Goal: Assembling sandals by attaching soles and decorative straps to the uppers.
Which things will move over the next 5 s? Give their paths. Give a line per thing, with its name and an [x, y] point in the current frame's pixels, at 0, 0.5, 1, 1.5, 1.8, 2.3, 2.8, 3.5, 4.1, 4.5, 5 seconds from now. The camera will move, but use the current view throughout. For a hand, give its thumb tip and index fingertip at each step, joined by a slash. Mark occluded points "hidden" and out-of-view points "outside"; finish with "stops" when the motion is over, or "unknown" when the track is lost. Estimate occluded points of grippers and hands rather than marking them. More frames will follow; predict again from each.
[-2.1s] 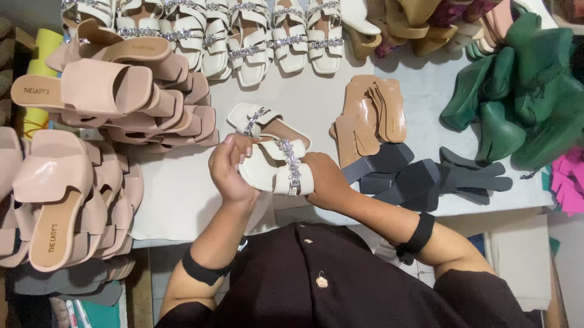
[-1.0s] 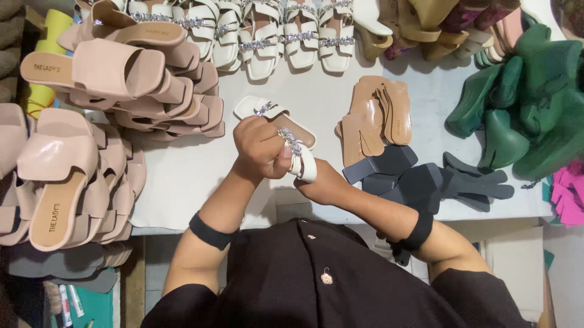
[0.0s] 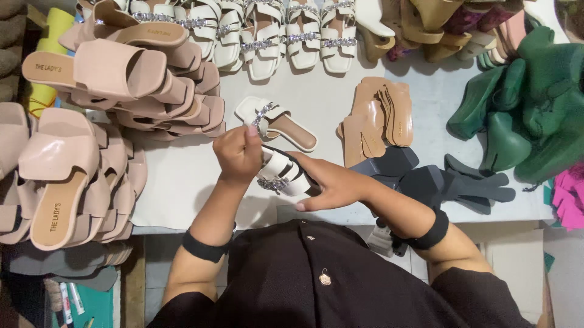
white sandal with rhinestone strap: [285, 173] [300, 172] [293, 118] [264, 94] [271, 123] [273, 144] [258, 119] [310, 166] [280, 161] [294, 141] [292, 136]
white sandal with rhinestone strap: [276, 123] [276, 123] [276, 123] [276, 123] [276, 123] [276, 123] [276, 123] [276, 123] [276, 123] [276, 123] [259, 104]
left hand: [253, 127]/[250, 146] [253, 132]/[265, 129] [272, 89]/[275, 97] [213, 67]/[232, 74] [228, 98]/[243, 105] [238, 121]/[250, 121] [211, 104]/[208, 100] [281, 172]/[276, 162] [270, 155]/[271, 152] [280, 142]/[282, 144] [268, 141]/[255, 115]
right hand: [299, 207]/[280, 156] [308, 161]/[303, 156] [304, 88]/[300, 93] [285, 129]/[279, 117] [282, 173]/[273, 160] [283, 180]/[275, 160] [293, 134]/[295, 116] [322, 139]/[312, 144] [279, 145]/[274, 112] [308, 171]/[300, 133] [301, 156]/[296, 116]

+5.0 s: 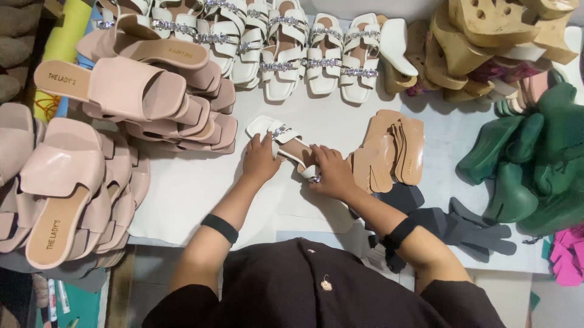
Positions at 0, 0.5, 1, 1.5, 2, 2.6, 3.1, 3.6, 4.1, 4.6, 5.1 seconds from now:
white sandal with rhinestone strap: [306, 162] [297, 153] [298, 149] [292, 145] [295, 151] [295, 169] [247, 204] [214, 176] [202, 170] [210, 168] [222, 167]
white sandal with rhinestone strap: [281, 138] [269, 134] [275, 123] [272, 116] [270, 141] [261, 171] [196, 216] [163, 181] [159, 169] [167, 166] [188, 162]
left hand: [279, 163]/[269, 133] [270, 158]/[267, 136] [281, 143]/[283, 125] [281, 138]/[284, 121] [282, 148]/[283, 130] [276, 176]/[278, 158] [205, 217]/[185, 201] [199, 202]/[177, 185] [198, 196]/[182, 178] [201, 194]/[183, 173] [223, 192]/[203, 170]
right hand: [313, 186]/[313, 144] [294, 172]/[292, 128] [292, 161]/[301, 129] [292, 155]/[297, 126] [294, 162]/[299, 131] [300, 183]/[307, 165] [254, 207]/[255, 195] [214, 183]/[218, 163] [211, 198]/[198, 174] [219, 193]/[210, 172] [286, 177]/[278, 151]

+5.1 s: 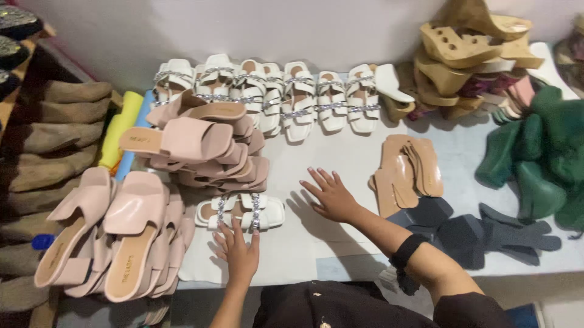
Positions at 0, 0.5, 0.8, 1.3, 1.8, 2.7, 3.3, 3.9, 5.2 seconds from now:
white sandal with rhinestone strap: [362, 108] [362, 108] [362, 108] [366, 116] [386, 120] [389, 240] [376, 239] [370, 223] [388, 225]
white sandal with rhinestone strap: [360, 84] [360, 84] [360, 84] [360, 84] [368, 101] [338, 269] [335, 238] [335, 231] [351, 239]
left hand: [258, 234]/[237, 217] [364, 188]/[358, 162] [359, 180]/[353, 149] [367, 165]/[348, 141] [360, 165]/[337, 138] [315, 272]/[330, 241] [331, 229]/[335, 204] [331, 230]/[337, 214] [436, 261]/[434, 229]
right hand: [313, 209]/[302, 185] [375, 143]/[377, 140] [371, 133]/[379, 131] [367, 124]/[376, 124] [398, 124]/[402, 119] [406, 224]/[405, 216] [357, 209]/[352, 191] [367, 235]/[359, 213] [472, 226]/[476, 215]

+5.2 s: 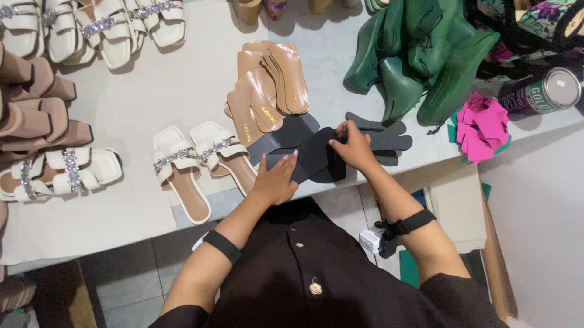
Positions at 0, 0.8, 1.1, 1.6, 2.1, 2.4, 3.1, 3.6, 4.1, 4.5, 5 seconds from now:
white sandal with rhinestone strap: [224, 155] [224, 155] [224, 155] [230, 163] [227, 163] [227, 170] [188, 214] stops
white sandal with rhinestone strap: [181, 171] [181, 171] [181, 171] [181, 171] [181, 171] [181, 171] [174, 185] [153, 159] [152, 144] [102, 161] [110, 138]
flat black sole: [310, 157] [305, 135] [276, 135] [298, 167] [298, 171] [289, 166] [222, 179] [182, 132] [177, 113] [137, 165] [135, 146]
left hand: [293, 185]/[294, 152] [298, 176]/[296, 171] [275, 184]/[273, 167] [256, 190]/[235, 176] [266, 188]/[229, 166] [260, 193]/[220, 173] [201, 205]/[150, 181] [186, 201]/[138, 170] [189, 182]/[125, 154] [161, 215]/[175, 177] [154, 182]/[189, 172]
right hand: [330, 144]/[337, 132] [324, 131]/[348, 98] [273, 138]/[277, 126] [294, 161]/[294, 147] [298, 164]/[297, 153] [289, 159]/[285, 145] [218, 167]/[218, 145] [181, 143]/[178, 121] [186, 141]/[176, 113] [125, 157]/[157, 51] [126, 126]/[111, 62]

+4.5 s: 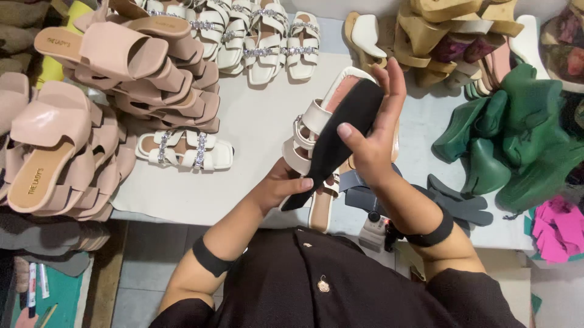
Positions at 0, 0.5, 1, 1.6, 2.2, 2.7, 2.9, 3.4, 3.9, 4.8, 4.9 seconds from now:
white sandal with rhinestone strap: [315, 128] [314, 115] [321, 146] [331, 147] [309, 126] [311, 124] [319, 124] [295, 108] [262, 104] [271, 119] [270, 116]
flat black sole: [338, 137] [330, 126] [354, 145] [365, 155] [326, 137] [332, 124] [338, 134] [310, 131] [271, 118] [278, 136] [278, 134]
left hand: [314, 182]/[326, 159] [304, 158]/[322, 161] [314, 189]/[318, 155] [317, 197]/[320, 145] [301, 174]/[319, 168] [305, 164]/[320, 163] [281, 151]/[294, 105] [287, 138]/[328, 98] [255, 128]/[282, 85] [266, 127]/[289, 94] [251, 132]/[288, 95]
right hand: [340, 128]/[393, 69] [342, 109]/[366, 67] [327, 155]/[379, 105] [340, 172]/[389, 110] [350, 113]/[366, 66] [314, 130]/[351, 78] [312, 147]/[353, 107] [288, 160]/[332, 106] [269, 164]/[286, 112] [290, 183]/[298, 143] [290, 180]/[298, 141]

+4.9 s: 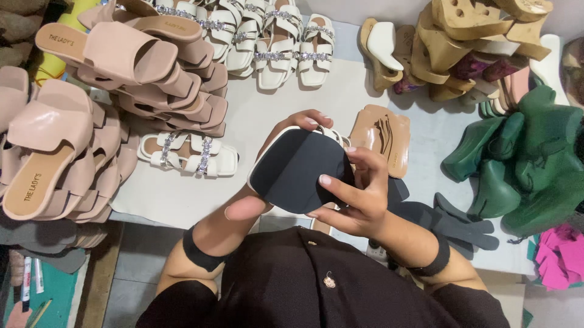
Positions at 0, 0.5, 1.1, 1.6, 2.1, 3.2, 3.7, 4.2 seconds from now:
white sandal with rhinestone strap: [297, 159] [292, 158] [289, 154] [270, 149] [283, 134] [281, 147] [287, 146] [298, 147]
flat black sole: [300, 170] [297, 168] [288, 160] [271, 132] [282, 117] hidden hidden hidden
left hand: [273, 173]/[314, 128] [262, 186]/[312, 122] [269, 174]/[298, 120] [242, 123]/[258, 92] [235, 106]/[249, 101] [247, 114]/[245, 98] [258, 116]/[257, 97] [270, 106]/[271, 92]
right hand: [307, 217]/[321, 179] [306, 207]/[317, 176] [305, 198]/[310, 166] [312, 174]/[318, 160] [324, 156]/[327, 146] [315, 188]/[321, 155] [307, 189]/[312, 152] [310, 192]/[310, 163]

